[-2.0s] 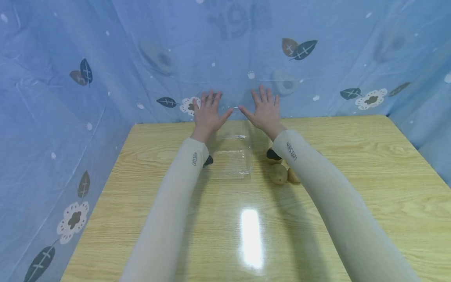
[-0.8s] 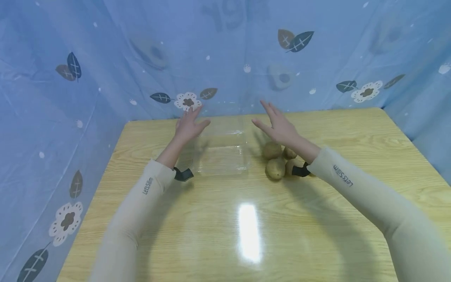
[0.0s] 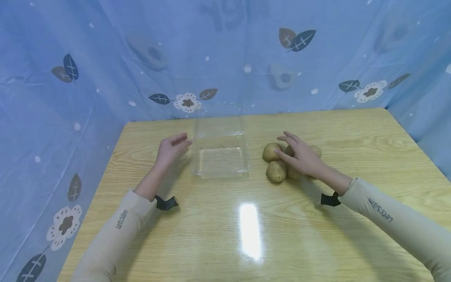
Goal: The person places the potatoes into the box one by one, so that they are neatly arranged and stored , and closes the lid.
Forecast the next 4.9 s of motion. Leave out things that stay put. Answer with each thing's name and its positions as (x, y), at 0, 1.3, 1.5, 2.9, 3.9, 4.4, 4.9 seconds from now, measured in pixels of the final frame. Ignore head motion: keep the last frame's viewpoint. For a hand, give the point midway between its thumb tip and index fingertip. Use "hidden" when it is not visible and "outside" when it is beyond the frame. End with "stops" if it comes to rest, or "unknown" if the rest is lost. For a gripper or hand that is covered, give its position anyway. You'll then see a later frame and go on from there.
round potato: (272, 153) (268, 152) (269, 152) (243, 132) (210, 149) stops
left hand: (189, 137) (195, 147) stops
right hand: (278, 145) (267, 149) (268, 149) (240, 131) (206, 148) stops

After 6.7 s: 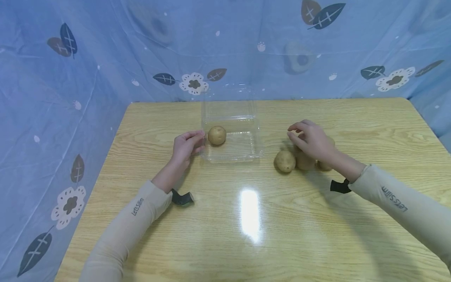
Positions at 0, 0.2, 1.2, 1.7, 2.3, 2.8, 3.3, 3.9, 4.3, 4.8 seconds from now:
small oval darker potato: hidden hidden (302, 142) (294, 132) (265, 124) (241, 130) (233, 135) stops
right hand: (290, 133) (294, 134) (299, 141) (291, 133) (262, 125) (238, 131) (229, 138) (228, 138) (229, 137) (232, 137)

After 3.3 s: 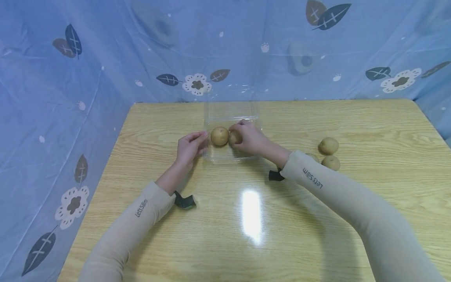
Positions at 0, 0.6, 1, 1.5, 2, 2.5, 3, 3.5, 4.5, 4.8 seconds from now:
small pale potato: (328, 146) (328, 146) (328, 146) (328, 146) (328, 146) (328, 146) (328, 146) (329, 146) (315, 143) (292, 129)
right hand: (232, 139) (231, 139) (232, 138) (235, 139) (260, 141) (289, 141) (325, 139) (329, 144) (313, 140) (290, 128)

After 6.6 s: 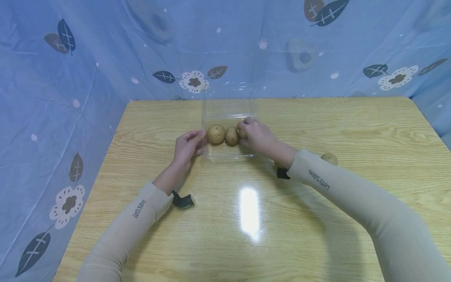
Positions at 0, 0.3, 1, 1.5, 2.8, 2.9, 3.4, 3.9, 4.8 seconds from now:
large potato: (286, 162) (286, 162) (286, 162) (286, 162) (284, 161) (284, 161) (283, 163) (281, 160) (248, 138)
right hand: (241, 135) (240, 137) (249, 141) (266, 140) (282, 161) (282, 162) (281, 165) (281, 162) (245, 139)

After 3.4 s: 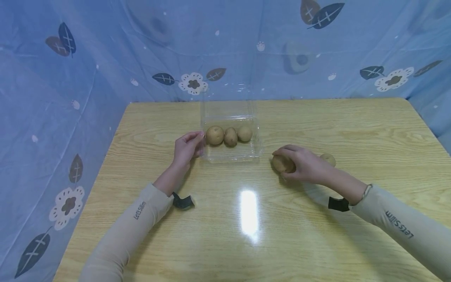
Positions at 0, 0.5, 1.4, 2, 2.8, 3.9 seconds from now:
large potato: (281, 163) (280, 161) (246, 139) (219, 143) (214, 147) (212, 149)
right hand: (279, 165) (279, 162) (243, 140) (216, 145) (210, 146) (212, 145)

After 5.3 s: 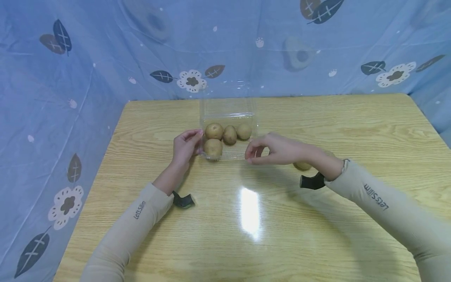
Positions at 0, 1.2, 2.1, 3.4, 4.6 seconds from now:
medium round potato: (303, 162) (306, 159) (300, 161) (230, 145) (230, 148)
right hand: (249, 162) (301, 158) (296, 159) (225, 146) (238, 148)

